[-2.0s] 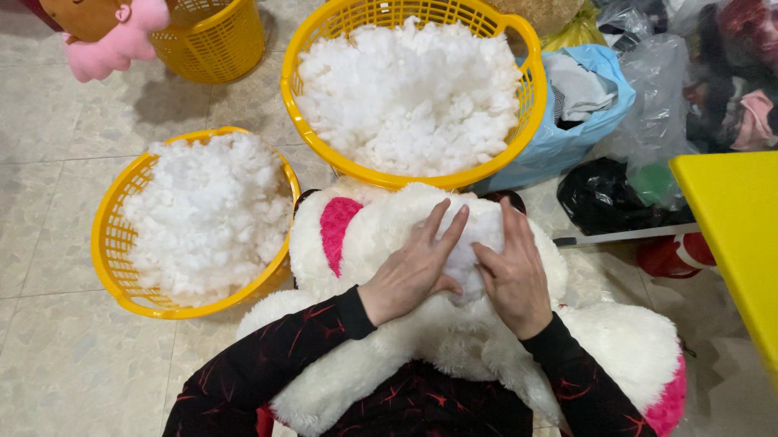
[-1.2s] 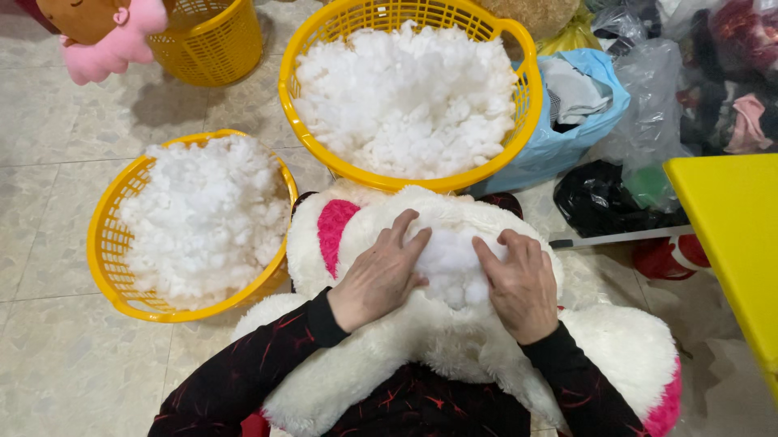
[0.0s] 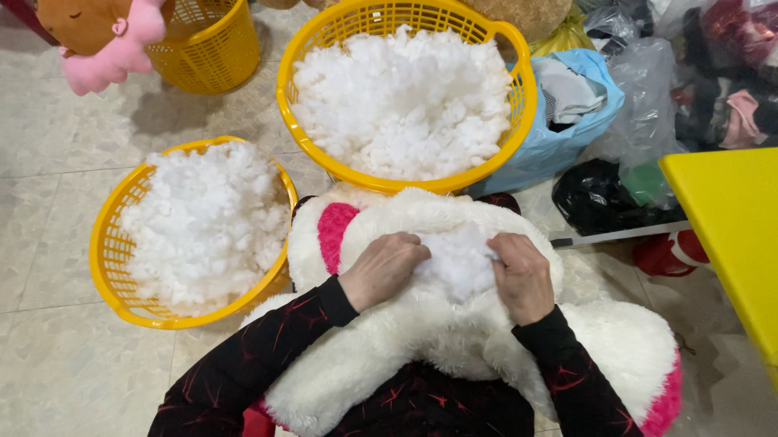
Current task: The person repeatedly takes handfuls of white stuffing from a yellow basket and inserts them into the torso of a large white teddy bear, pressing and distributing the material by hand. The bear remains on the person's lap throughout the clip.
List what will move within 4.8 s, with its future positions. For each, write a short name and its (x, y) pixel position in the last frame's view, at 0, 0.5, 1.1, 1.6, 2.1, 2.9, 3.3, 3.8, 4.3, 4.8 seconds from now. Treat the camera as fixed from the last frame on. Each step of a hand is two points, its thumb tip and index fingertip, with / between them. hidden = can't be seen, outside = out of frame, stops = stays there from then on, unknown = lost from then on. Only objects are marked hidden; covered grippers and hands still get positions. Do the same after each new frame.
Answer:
clump of white stuffing: (458, 259) (459, 256) (451, 252) (455, 243) (459, 249) (455, 244) (446, 248) (452, 248) (464, 246) (466, 246)
left hand: (409, 265)/(421, 261) (415, 285)/(449, 227) (403, 254)/(410, 241) (431, 274)/(454, 195) (435, 256)/(438, 241) (416, 251)/(434, 200) (427, 259)/(428, 248) (405, 251)/(411, 245) (463, 283)/(471, 214) (483, 282)/(484, 223)
right hand: (493, 254)/(488, 241) (482, 263)/(487, 226) (492, 262)/(481, 239) (472, 262)/(470, 228) (479, 268)/(477, 221) (494, 266)/(484, 223) (441, 275)/(459, 223) (481, 262)/(474, 255) (458, 285)/(481, 220) (483, 273)/(486, 247)

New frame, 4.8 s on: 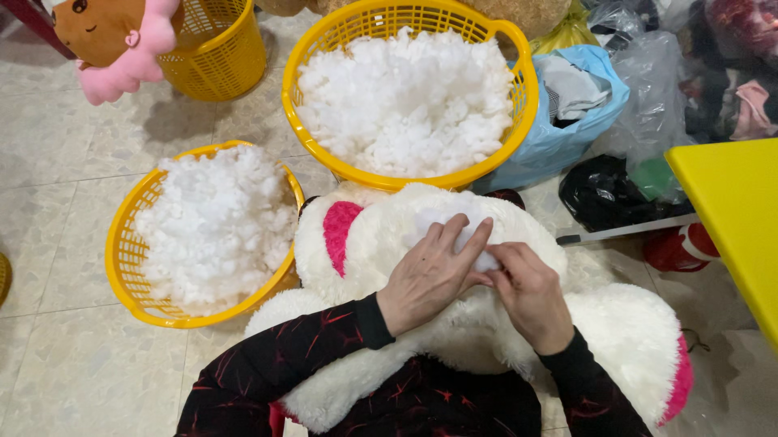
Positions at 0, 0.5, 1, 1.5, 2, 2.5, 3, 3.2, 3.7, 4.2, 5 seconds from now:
large white teddy bear with pink patches: (445, 301) (445, 302) (443, 298) (440, 300) (441, 299) (437, 303) (427, 302) (425, 295) (427, 299) (432, 298) (436, 293)
clump of white stuffing: (468, 245) (468, 251) (461, 242) (431, 253) (448, 243) (441, 253) hidden hidden hidden hidden hidden
left hand: (486, 280)/(485, 221) (450, 262)/(463, 254) (431, 266)/(434, 243) (391, 241)/(402, 203) (417, 250)/(393, 239) (411, 245)/(403, 247) (417, 234)/(410, 235) (417, 239)/(407, 236) (388, 243)/(378, 239) (410, 249)/(408, 247) (434, 265)/(435, 265)
right hand: (487, 271)/(488, 246) (487, 263)/(489, 258) (488, 261)/(489, 236) (431, 280)/(428, 228) (441, 286)/(431, 241) (435, 276)/(438, 267) (415, 325)/(393, 320) (389, 325)/(366, 320) (479, 270)/(450, 258) (467, 232)/(460, 216) (424, 298)/(410, 300)

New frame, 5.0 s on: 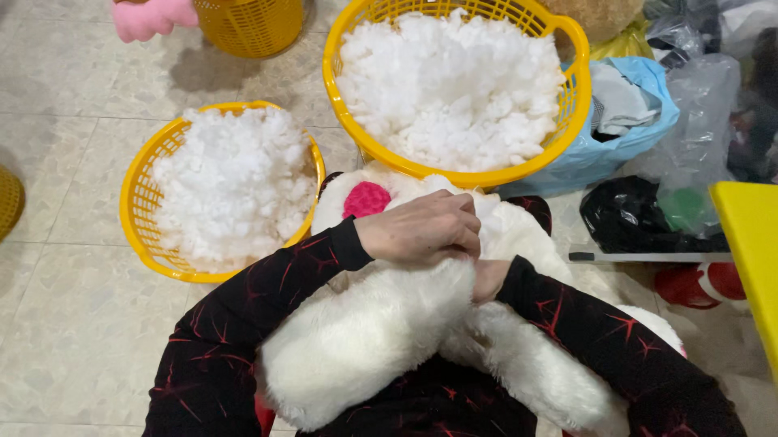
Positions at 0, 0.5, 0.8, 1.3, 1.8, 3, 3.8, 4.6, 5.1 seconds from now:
large white teddy bear with pink patches: (456, 291) (446, 288) (451, 274) (443, 280) (427, 297) (455, 299) (457, 294) (449, 286) (452, 293)
left hand: (465, 265)/(466, 264) (471, 273)/(476, 278) (308, 211)/(286, 167) (323, 278)/(322, 220) (240, 313)/(231, 260) (391, 225)/(387, 226) (455, 284)/(446, 273) (442, 204)/(443, 187) (453, 211)/(464, 190)
right hand: (438, 293)/(423, 293) (412, 294)/(395, 295) (413, 294)/(396, 295) (418, 290)/(401, 288) (478, 315)/(459, 310) (505, 304)/(518, 297) (500, 298)/(507, 283) (462, 268)/(461, 239) (494, 267)/(494, 257)

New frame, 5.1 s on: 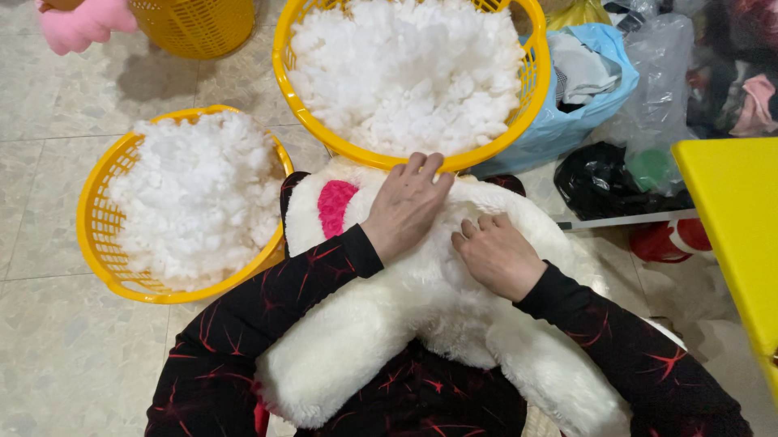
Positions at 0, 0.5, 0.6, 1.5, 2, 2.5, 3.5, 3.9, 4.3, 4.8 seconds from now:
left hand: (427, 204)/(436, 181) (423, 190)/(421, 187) (417, 185)/(410, 185) (418, 258)/(408, 249) (471, 263)/(476, 256) (439, 251)/(432, 251) (436, 250)/(431, 248) (470, 247)/(466, 239) (453, 248)/(451, 244) (397, 201)/(391, 189)
right hand: (474, 254)/(474, 244) (417, 214)/(414, 199) (415, 211)/(411, 198) (484, 264)/(511, 256) (525, 225)/(539, 216) (489, 217)/(496, 168) (513, 213)/(509, 210) (505, 246)/(506, 242) (523, 227)/(520, 221) (481, 228)/(464, 233)

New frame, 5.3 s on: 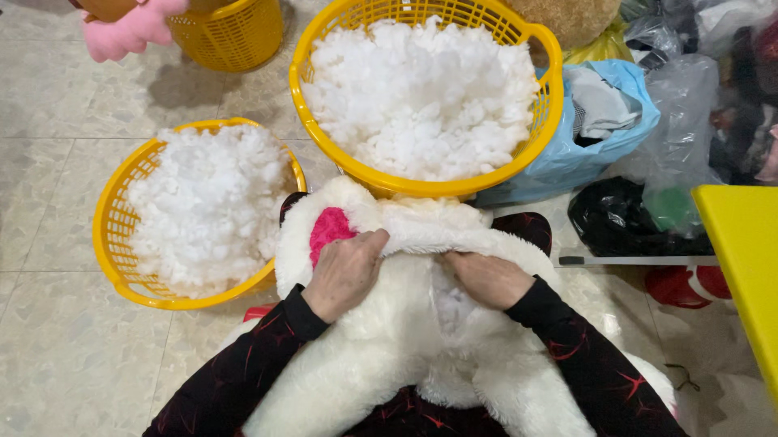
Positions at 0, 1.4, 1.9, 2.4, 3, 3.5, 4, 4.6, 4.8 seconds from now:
large white teddy bear with pink patches: (425, 310) (409, 302) (410, 302) (395, 301) (386, 291) (411, 294) (436, 318) (520, 318) (536, 331)
left hand: (375, 252)/(375, 250) (430, 309)/(428, 294) (313, 241)/(269, 185) (264, 233)/(254, 191) (218, 206)/(227, 137) (310, 186)/(304, 185) (399, 402)/(384, 385) (428, 377)/(457, 340) (369, 415)/(400, 387)
right hand: (461, 278)/(453, 264) (393, 258)/(381, 239) (424, 265)/(408, 242) (489, 285)/(475, 276) (497, 292)/(499, 246) (512, 270)/(505, 267) (563, 322)/(549, 295) (723, 362)/(711, 334) (741, 416)/(725, 369)

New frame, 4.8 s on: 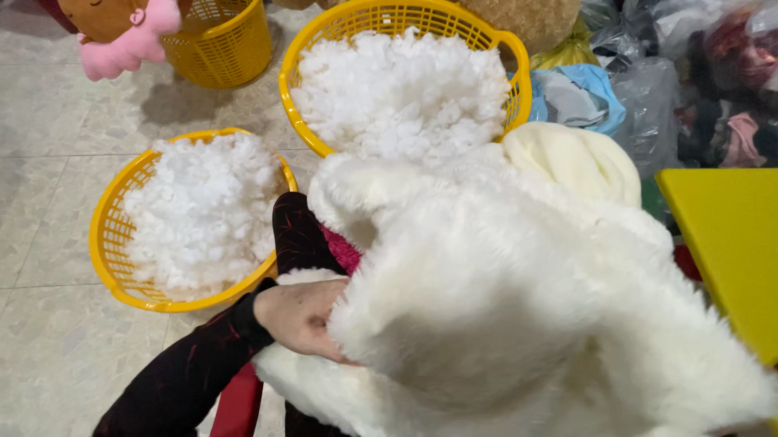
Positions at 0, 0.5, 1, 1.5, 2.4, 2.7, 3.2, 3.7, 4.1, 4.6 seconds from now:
large white teddy bear with pink patches: (511, 297) (434, 291) (434, 298) (424, 284) (430, 275) (429, 281) (426, 258) stops
handful of white stuffing: hidden hidden hidden hidden hidden hidden (431, 104) (430, 83) (414, 79) (421, 69)
left hand: (356, 366)/(384, 340) (301, 260)/(304, 245) (344, 240)/(369, 223) (333, 224)/(339, 196) (376, 243)/(411, 202) (391, 176)/(396, 164) (412, 132)/(405, 104) (435, 107)/(412, 42) (403, 82)/(399, 61) (409, 73)/(412, 47)
right hand: (697, 365)/(681, 323) (494, 281)/(474, 259) (510, 247)/(509, 236) (473, 196)/(466, 183) (466, 273)/(454, 236) (475, 171)/(471, 160) (435, 94)/(447, 68) (431, 79)/(433, 56) (425, 112)/(443, 52) (447, 113)/(452, 94)

